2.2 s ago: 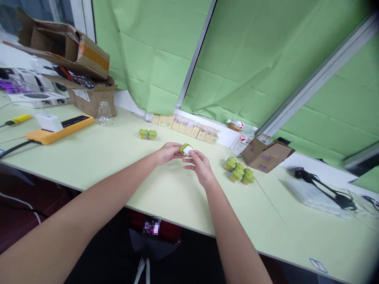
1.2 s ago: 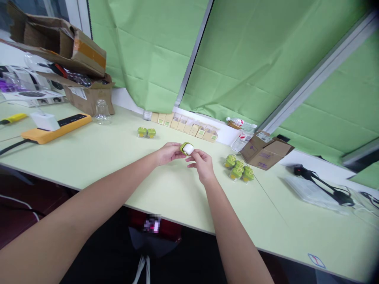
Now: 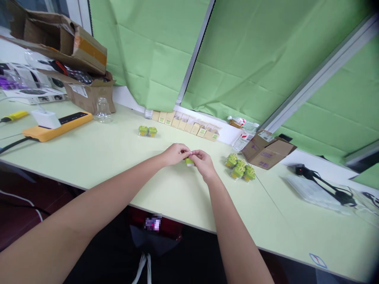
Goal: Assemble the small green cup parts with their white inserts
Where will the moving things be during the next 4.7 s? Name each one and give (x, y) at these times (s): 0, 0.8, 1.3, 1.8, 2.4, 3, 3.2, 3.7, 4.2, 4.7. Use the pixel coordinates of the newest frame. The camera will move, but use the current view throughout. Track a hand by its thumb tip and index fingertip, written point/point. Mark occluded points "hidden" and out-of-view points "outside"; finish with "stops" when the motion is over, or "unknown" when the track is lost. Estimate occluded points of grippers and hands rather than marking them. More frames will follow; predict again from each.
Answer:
green plastic cup top: (189, 161) (196, 156) (200, 153) (190, 155) (188, 157) (186, 158) (185, 156) (185, 155) (161, 136) (155, 133)
small clear plastic cup: hidden (176, 150) (189, 161) (189, 164) (189, 165) (188, 163) (187, 163) (186, 160) hidden hidden
left hand: (191, 154)/(192, 157) (179, 152)/(179, 144) (187, 168)/(190, 154) (189, 168)/(187, 161) (189, 167)/(188, 161) (188, 166)/(190, 159) (189, 164)/(191, 158) (187, 160)/(188, 156) (161, 139)/(162, 136) (157, 136)/(155, 132)
right hand: (189, 155)/(190, 154) (198, 151)/(199, 152) (203, 147)/(203, 150) (192, 149)/(193, 152) (191, 151)/(191, 153) (188, 155)/(188, 156) (187, 156)/(188, 157) (189, 154)/(190, 154) (191, 156)/(190, 156) (205, 155)/(206, 153)

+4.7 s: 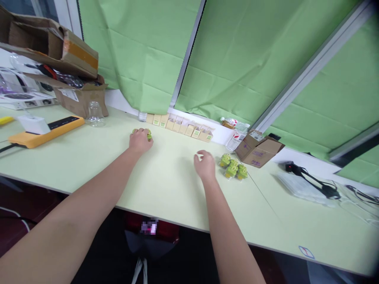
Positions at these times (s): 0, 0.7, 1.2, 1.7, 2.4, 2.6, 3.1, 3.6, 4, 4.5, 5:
green plastic cup top: (232, 169) (190, 160) (186, 146) (189, 150) (183, 154) (181, 154) (179, 157) (181, 153) (178, 150) stops
white insert: hidden hidden (184, 150) (186, 154) (182, 159) (182, 159) (184, 161) (186, 158) (187, 157) (188, 158) hidden
small clear plastic cup: (229, 174) (189, 165) (180, 157) hidden hidden hidden hidden hidden hidden hidden hidden
left hand: (151, 139)/(150, 135) (185, 165)/(186, 150) (179, 163)/(180, 155) (175, 151)/(178, 141) (178, 160)/(189, 152) (178, 160)/(189, 152) (180, 163)/(190, 152) (183, 162)/(186, 151) (178, 157)/(181, 148) (180, 152)/(179, 150) (179, 150)/(180, 148)
right hand: (199, 155)/(200, 153) (194, 157)/(192, 157) (190, 144)/(191, 146) (186, 149)/(188, 149) (179, 157)/(179, 157) (180, 157)/(179, 157) (181, 158)/(180, 158) (182, 157)/(180, 155) (185, 155)/(186, 160) (185, 160)/(188, 160) (183, 148)/(182, 146)

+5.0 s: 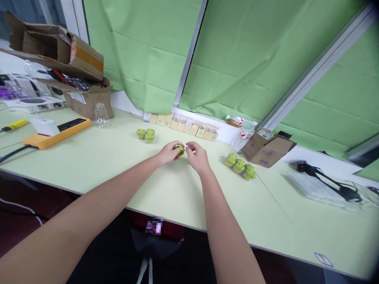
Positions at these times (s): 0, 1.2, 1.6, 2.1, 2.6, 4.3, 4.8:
green plastic cup top: (179, 150) (183, 141) (183, 142) (184, 144) (184, 144) (176, 165) (176, 165)
left hand: (182, 150)/(184, 148) (184, 145)/(180, 145) (184, 144)/(183, 144) (182, 146)/(182, 147) (181, 145)/(182, 145) (175, 139)/(174, 138) (175, 139)/(174, 139)
right hand: (187, 148)/(186, 146) (185, 143)/(191, 145) (183, 145)/(191, 140) (182, 148)/(184, 143) (181, 148)/(186, 140) unknown

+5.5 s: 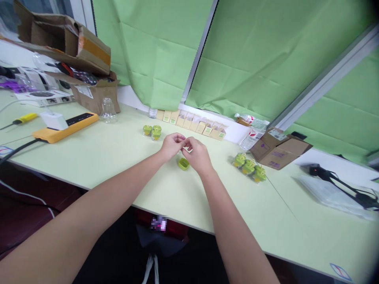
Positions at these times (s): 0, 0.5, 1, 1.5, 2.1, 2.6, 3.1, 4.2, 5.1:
green plastic cup top: (184, 163) (184, 163) (184, 163) (184, 164) (183, 155) (189, 154) (194, 145) (196, 145) (192, 144)
left hand: (190, 141)/(186, 139) (193, 146)/(193, 145) (192, 152)/(194, 151) (187, 162)/(184, 160) (183, 152)/(182, 151) (193, 149)/(193, 150) (197, 145)/(192, 146) (196, 142)/(194, 145) (190, 145)/(190, 146)
right hand: (185, 149)/(185, 144) (197, 148)/(197, 146) (196, 148)/(195, 149) (198, 147)/(197, 149) (190, 152)/(189, 153) (193, 149)/(191, 150) (196, 146)/(195, 148) (196, 145)/(195, 145) (195, 142)/(193, 142)

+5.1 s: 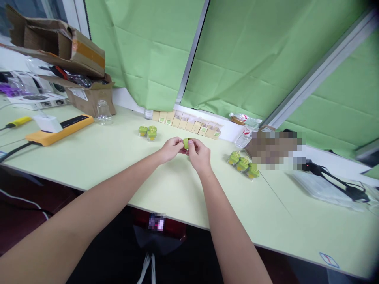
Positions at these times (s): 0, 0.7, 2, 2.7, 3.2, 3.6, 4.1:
green plastic cup top: (187, 144) (193, 144) (192, 142) (184, 139) (179, 138) stops
white insert: hidden hidden hidden (194, 159) (193, 149) (191, 144) (191, 143)
left hand: (185, 144)/(184, 145) (186, 144)/(186, 146) (188, 142)/(187, 143) (183, 137)/(182, 139) (178, 138)/(178, 138) stops
right hand: (189, 141)/(187, 142) (187, 140)/(188, 141) (188, 140)/(191, 138) (194, 144)/(198, 142) (190, 153)/(191, 146) (188, 149)/(193, 135) (194, 147)/(193, 139)

